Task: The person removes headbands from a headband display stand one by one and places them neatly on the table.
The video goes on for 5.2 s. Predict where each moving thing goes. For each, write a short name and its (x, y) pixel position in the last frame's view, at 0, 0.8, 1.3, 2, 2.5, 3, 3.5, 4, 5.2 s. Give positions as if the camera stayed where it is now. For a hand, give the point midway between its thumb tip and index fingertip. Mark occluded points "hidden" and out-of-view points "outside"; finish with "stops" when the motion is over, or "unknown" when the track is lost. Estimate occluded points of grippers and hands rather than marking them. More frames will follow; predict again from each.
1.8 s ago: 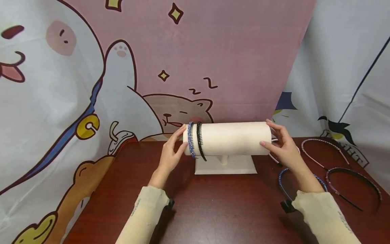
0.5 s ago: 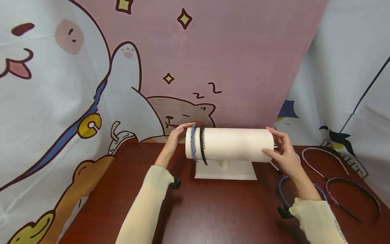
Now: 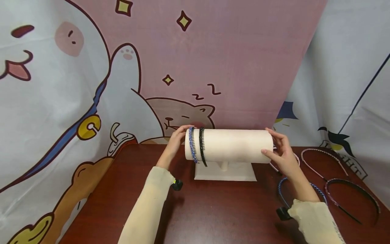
blue beaded headband: (192, 143) (191, 144) (186, 145) (175, 149) (169, 151) (167, 143) (164, 146) (164, 152) (168, 151)
left hand: (195, 129) (192, 129) (190, 129) (175, 135) (164, 142) (157, 146) (154, 147) (155, 150) (157, 152)

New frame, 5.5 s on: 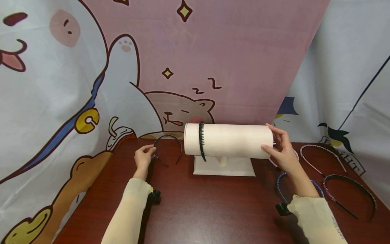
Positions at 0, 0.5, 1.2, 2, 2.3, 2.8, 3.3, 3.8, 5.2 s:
left hand: (158, 147) (160, 148) (160, 150) (157, 148) (157, 147) (157, 145) (159, 141) (162, 137) (185, 139)

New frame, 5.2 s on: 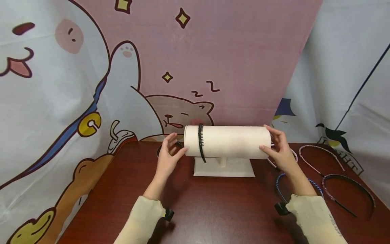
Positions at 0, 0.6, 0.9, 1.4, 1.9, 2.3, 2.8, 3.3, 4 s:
black toothed headband: (200, 142) (200, 142) (201, 141) (198, 138) (193, 137) (188, 136) (185, 136) (181, 137) (164, 141)
left hand: (184, 140) (194, 142) (196, 143) (195, 143) (192, 143) (190, 143) (188, 143) (184, 142) (170, 143)

